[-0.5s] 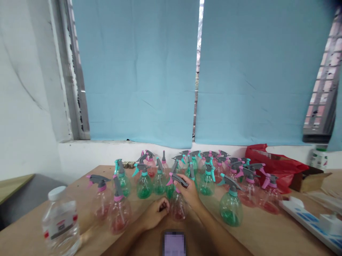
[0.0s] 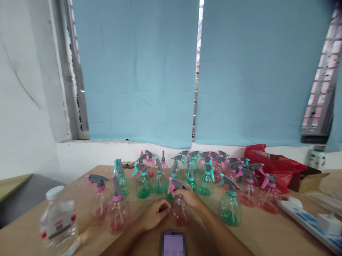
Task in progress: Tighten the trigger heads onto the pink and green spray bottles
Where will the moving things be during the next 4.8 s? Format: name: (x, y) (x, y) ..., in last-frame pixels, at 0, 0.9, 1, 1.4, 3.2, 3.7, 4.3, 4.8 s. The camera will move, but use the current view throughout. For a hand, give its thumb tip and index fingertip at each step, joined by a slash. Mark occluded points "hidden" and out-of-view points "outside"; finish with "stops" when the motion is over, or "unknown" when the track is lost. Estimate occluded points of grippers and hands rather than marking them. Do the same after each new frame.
pink spray bottle: (179, 206) (178, 207) (179, 207) (179, 207) (178, 207) (178, 207) (179, 208) (193, 192)
right hand: (173, 191)/(170, 189) (174, 192)/(169, 190) (174, 192)/(168, 188) (174, 193)/(171, 194) (175, 193)/(171, 192) (174, 192)/(172, 191) (170, 189)/(173, 190) (199, 174)/(202, 177)

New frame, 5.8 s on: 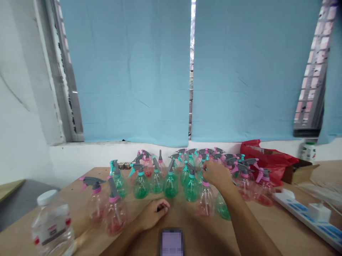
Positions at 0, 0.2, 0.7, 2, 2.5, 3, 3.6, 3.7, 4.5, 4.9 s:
green spray bottle: (171, 183) (171, 183) (171, 183) (176, 196) (180, 201) stops
right hand: (206, 170)/(205, 169) (205, 169)/(205, 168) (179, 175)/(177, 174) (172, 181)/(175, 174) (174, 182)/(170, 178) (174, 183)/(170, 183) stops

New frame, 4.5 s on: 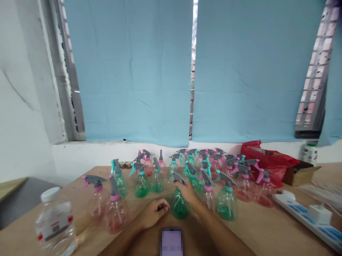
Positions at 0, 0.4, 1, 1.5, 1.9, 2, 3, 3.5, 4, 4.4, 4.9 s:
green spray bottle: (180, 201) (180, 200) (178, 199) (174, 194) (174, 190) (174, 189) (173, 178) stops
green spray bottle: (157, 179) (157, 179) (157, 179) (157, 179) (157, 179) (157, 179) (158, 178) (158, 179) (169, 202) (173, 202) (174, 200)
left hand: (168, 208)/(169, 211) (168, 208)/(169, 211) (167, 208)/(167, 211) (165, 204)/(165, 204) (160, 196)/(160, 182) (160, 196)/(160, 181) (161, 198)/(158, 180) (159, 202)/(160, 188) (155, 192)/(153, 203) (158, 193)/(156, 204) (163, 196)/(161, 206)
right hand: (175, 183)/(171, 184) (174, 183)/(171, 183) (175, 182)/(173, 177) (173, 185)/(177, 176) (173, 188)/(177, 177) (173, 188)/(177, 177) (159, 180)/(160, 172) (155, 171)/(159, 169) (164, 190)/(162, 184) (166, 188)/(163, 181) (169, 189)/(166, 189)

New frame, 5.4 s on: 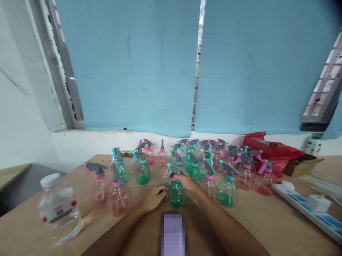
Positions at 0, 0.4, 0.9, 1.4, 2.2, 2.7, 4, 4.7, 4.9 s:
green spray bottle: (176, 189) (177, 189) (178, 190) (177, 190) (175, 187) (165, 182) (161, 169) stops
left hand: (167, 191)/(165, 199) (167, 193)/(166, 200) (167, 192)/(167, 200) (167, 192)/(166, 200) (166, 190)/(164, 196) (166, 186)/(159, 176) (151, 174)/(139, 165) (152, 177)/(140, 167) (153, 179)/(141, 171)
right hand: (172, 177)/(168, 176) (173, 176)/(167, 173) (173, 177)/(168, 176) (173, 177)/(171, 179) (171, 173)/(169, 170) (168, 180)/(169, 169) (171, 183)/(164, 176) stops

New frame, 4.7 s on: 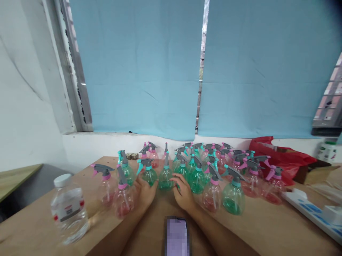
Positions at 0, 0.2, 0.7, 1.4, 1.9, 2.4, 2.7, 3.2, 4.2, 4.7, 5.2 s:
green spray bottle: (149, 176) (152, 176) (161, 180) (176, 192) (179, 193) (178, 193) (178, 193) (178, 194) (178, 194) (177, 193) (170, 190)
left hand: (156, 180)/(145, 170) (157, 182)/(146, 173) (163, 188)/(156, 173) (177, 205)/(176, 184) (171, 190)/(174, 187) (172, 193)/(173, 191) (171, 192)/(173, 192) (171, 193)/(173, 192) (171, 193)/(173, 193) (170, 194)/(173, 192) (174, 197)/(170, 181)
right hand: (176, 187)/(169, 181) (176, 189)/(168, 181) (174, 186)/(169, 180) (172, 175)/(169, 171) (174, 177)/(168, 177) (173, 177)/(168, 176) (173, 178)/(168, 176) (173, 177)/(168, 177) (173, 179)/(167, 177) (173, 178)/(170, 179) (169, 183)/(167, 176)

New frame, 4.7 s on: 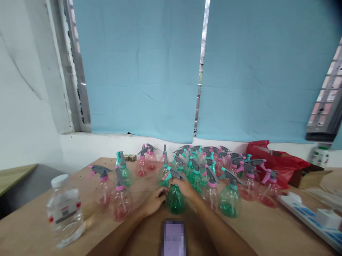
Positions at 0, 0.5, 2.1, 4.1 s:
green spray bottle: (175, 196) (169, 193) (148, 177) (148, 173)
pink spray bottle: (121, 200) (121, 200) (121, 200) (150, 175)
left hand: (168, 197)/(171, 194) (172, 200)/(169, 183) (153, 182)/(142, 173) (170, 198)/(169, 198)
right hand: (171, 181)/(168, 181) (167, 185)/(165, 179) (171, 187)/(166, 188) (162, 162)/(160, 161)

